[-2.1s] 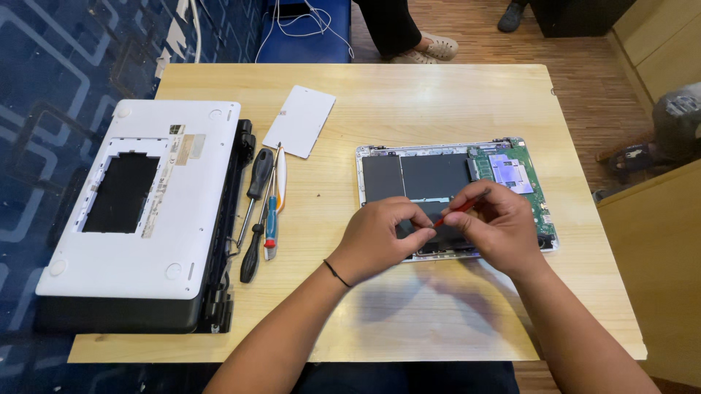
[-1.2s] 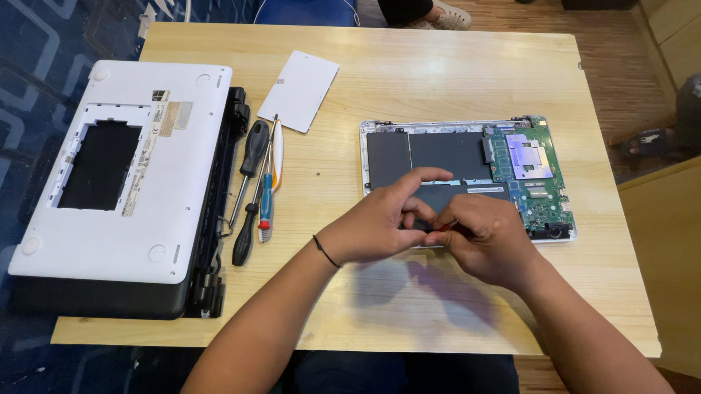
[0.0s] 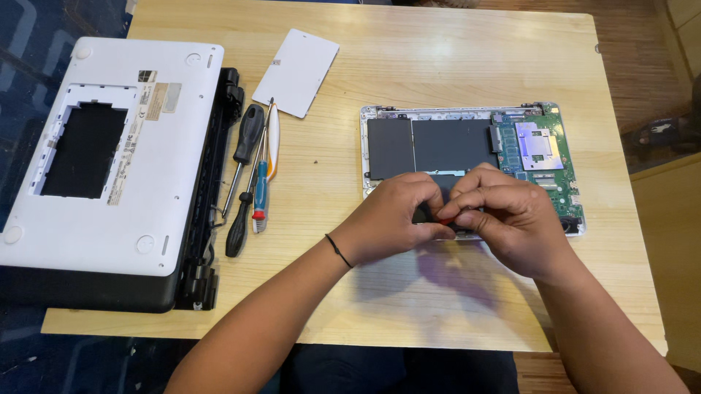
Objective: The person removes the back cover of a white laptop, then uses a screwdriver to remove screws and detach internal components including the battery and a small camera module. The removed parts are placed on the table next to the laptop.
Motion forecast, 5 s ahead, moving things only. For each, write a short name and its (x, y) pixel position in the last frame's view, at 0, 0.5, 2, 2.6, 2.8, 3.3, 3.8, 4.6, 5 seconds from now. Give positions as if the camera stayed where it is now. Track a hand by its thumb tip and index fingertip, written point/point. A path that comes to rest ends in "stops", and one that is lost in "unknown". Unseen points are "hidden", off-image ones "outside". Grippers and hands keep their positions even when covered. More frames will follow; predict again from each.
red precision screwdriver: (447, 219) (451, 218) (447, 194) (435, 191) (438, 191) (463, 172) (508, 151) (489, 163) (495, 155)
left hand: (452, 236)/(438, 221) (445, 227)/(445, 225) (386, 180)/(382, 181) (399, 205)/(399, 197) (400, 199)/(398, 198) (357, 172)/(353, 173) (303, 168)/(322, 172) (369, 152)/(379, 140) (491, 170)/(504, 115)
right hand: (449, 215)/(444, 215) (448, 213)/(444, 207) (470, 182)/(474, 180) (451, 186)/(453, 182) (454, 185)/(457, 181) (485, 164)/(489, 163) (533, 141)/(528, 137) (495, 151)/(494, 157) (497, 151)/(493, 149)

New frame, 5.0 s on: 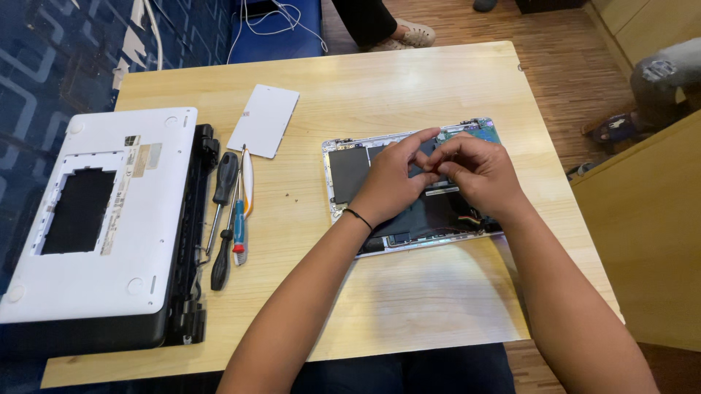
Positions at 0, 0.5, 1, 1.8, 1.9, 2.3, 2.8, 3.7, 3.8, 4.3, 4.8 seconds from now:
red precision screwdriver: (436, 167) (430, 164) (435, 167) (447, 152) (456, 146) (380, 183) (340, 171) (346, 169) (345, 168) (345, 164) (348, 159)
white and orange toothbrush: (248, 188) (248, 188) (248, 188) (248, 188) (248, 188) (248, 188) (235, 177) (211, 154) (211, 152) (232, 161) (251, 169)
blue screwdriver with red cap: (239, 212) (239, 212) (239, 212) (239, 212) (239, 212) hidden hidden (232, 149) (232, 149) (241, 164) (249, 179)
left hand: (436, 180)/(438, 133) (435, 175)/(432, 166) (436, 179)/(432, 159) (423, 173)/(429, 172) (416, 170)/(420, 169) (286, 189)/(293, 184) (231, 178)/(241, 167) (221, 188)/(212, 165) (221, 188)/(211, 164) (233, 194)/(232, 170) (234, 192)/(243, 167)
right hand: (436, 164)/(432, 162) (433, 161)/(431, 152) (431, 161)/(430, 156) (462, 136)/(466, 130) (477, 132)/(480, 126) (389, 169)/(393, 161) (352, 153)/(351, 151) (357, 146)/(358, 143) (356, 146)/(358, 144) (355, 145)/(363, 145) (361, 138)/(368, 141)

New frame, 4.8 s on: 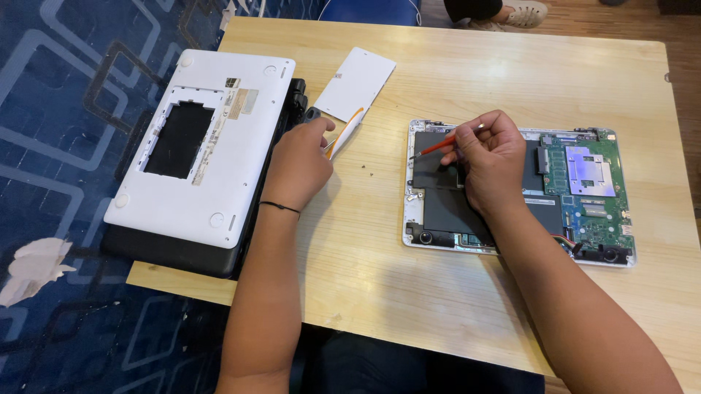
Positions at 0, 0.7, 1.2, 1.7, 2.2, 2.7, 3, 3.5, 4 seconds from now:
red precision screwdriver: (440, 144) (440, 144) (439, 144) (470, 133) (471, 134) (470, 134) (469, 136) (479, 136) (469, 152)
white and orange toothbrush: (344, 134) (338, 124) (336, 82) (396, 67) (410, 74) (429, 100) stops
blue screwdriver with red cap: (332, 142) (345, 132) (301, 176) (301, 176) (301, 176) (301, 176) (301, 176) (309, 132) (331, 161)
left hand: (317, 153)/(330, 129) (328, 147)/(324, 142) (313, 110)/(316, 86) (379, 94)/(387, 68) (406, 90)/(396, 81) (334, 127)/(332, 116) (335, 140)/(326, 134) (311, 97)/(311, 108) (344, 132)/(338, 134)
right hand: (461, 124)/(467, 129) (459, 124)/(465, 129) (460, 124)/(464, 128) (502, 111)/(500, 119) (503, 112)/(501, 119) (499, 113)/(499, 119) (498, 114)/(497, 120) (500, 112)/(497, 120) (490, 118)/(482, 125)

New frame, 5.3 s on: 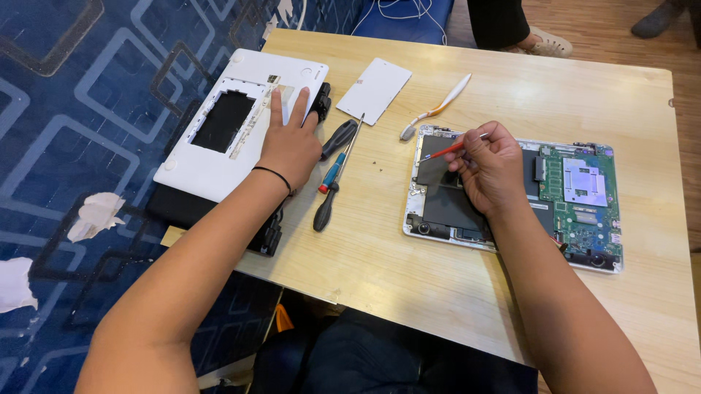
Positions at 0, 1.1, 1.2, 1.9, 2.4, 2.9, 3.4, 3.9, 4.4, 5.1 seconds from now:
red precision screwdriver: (450, 148) (426, 171) (421, 173) (419, 164) (410, 160) (417, 156) (416, 157) (432, 144) (479, 111) (468, 119)
left hand: (301, 161)/(306, 149) (335, 156)/(345, 139) (331, 152)/(341, 136) (412, 157)/(423, 153) (418, 171)/(416, 171) (425, 167)/(423, 162) (427, 173)/(426, 164) (412, 167)/(415, 159) (382, 154)/(382, 153) (374, 158)/(373, 157)
right hand: (472, 130)/(474, 136) (423, 159)/(430, 157) (420, 158)/(424, 161) (425, 147)/(430, 152) (410, 151)/(403, 154) (416, 152)/(415, 145) (414, 150)/(412, 145) (446, 133)/(447, 128) (499, 99)/(503, 96) (484, 103)/(484, 103)

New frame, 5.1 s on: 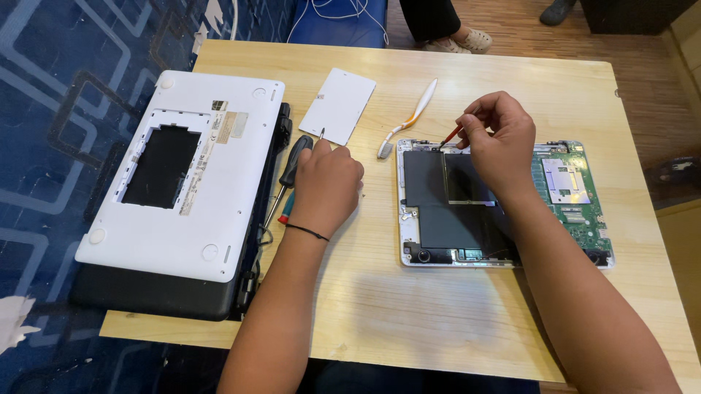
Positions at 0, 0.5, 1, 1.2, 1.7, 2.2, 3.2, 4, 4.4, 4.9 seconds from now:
red precision screwdriver: (452, 134) (448, 137) (449, 140) (450, 138) (453, 128) (457, 125) (573, 107) (599, 159) stops
flat black laptop battery: (457, 220) (457, 220) (457, 220) (457, 220) (457, 220) (457, 220) (457, 220) (461, 217) (466, 218) (466, 187)
left hand: (355, 185)/(353, 183) (381, 173)/(383, 164) (425, 152)/(434, 133) (444, 147)/(449, 134) (452, 145)/(453, 136) (451, 143)/(456, 136) (356, 174)/(367, 178) (444, 195)/(430, 160) (437, 166)/(429, 151) (409, 128)/(404, 102)
right hand: (467, 115)/(468, 115) (454, 117)/(465, 121) (447, 125)/(459, 128) (449, 126)/(449, 129) (453, 127)/(448, 112) (459, 122)/(453, 111) (604, 91)/(614, 84) (624, 149)/(634, 147) (633, 149)/(640, 146) (631, 147)/(638, 143)

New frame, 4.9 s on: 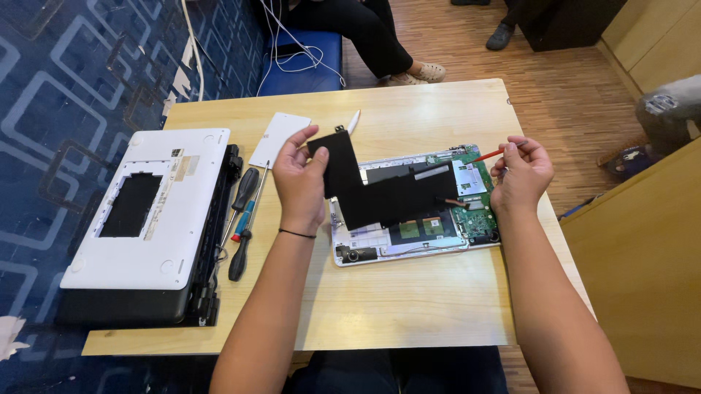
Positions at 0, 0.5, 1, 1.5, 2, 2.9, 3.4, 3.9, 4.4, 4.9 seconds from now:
red precision screwdriver: (490, 154) (488, 155) (490, 151) (439, 176) (375, 232) (385, 239) (377, 239) (377, 234) (374, 239) (373, 230)
flat black laptop battery: (378, 193) (149, 172) (150, 217) (155, 209) stops
left hand: (321, 151)/(313, 132) (75, 211)/(37, 197) (87, 254)/(53, 235) (118, 232)/(108, 208) (361, 232)/(371, 214) (379, 249)/(379, 245) (384, 248)/(372, 245) (384, 249)/(374, 241) (384, 251)/(372, 239) (376, 249)/(370, 233)
right hand: (509, 144)/(512, 140) (507, 147)/(510, 141) (509, 141)/(515, 146) (453, 159)/(462, 160) (372, 229)/(378, 225) (364, 238)/(368, 245) (371, 236)/(368, 235) (372, 229)/(369, 228) (367, 236)/(364, 233) (378, 223)/(372, 224)

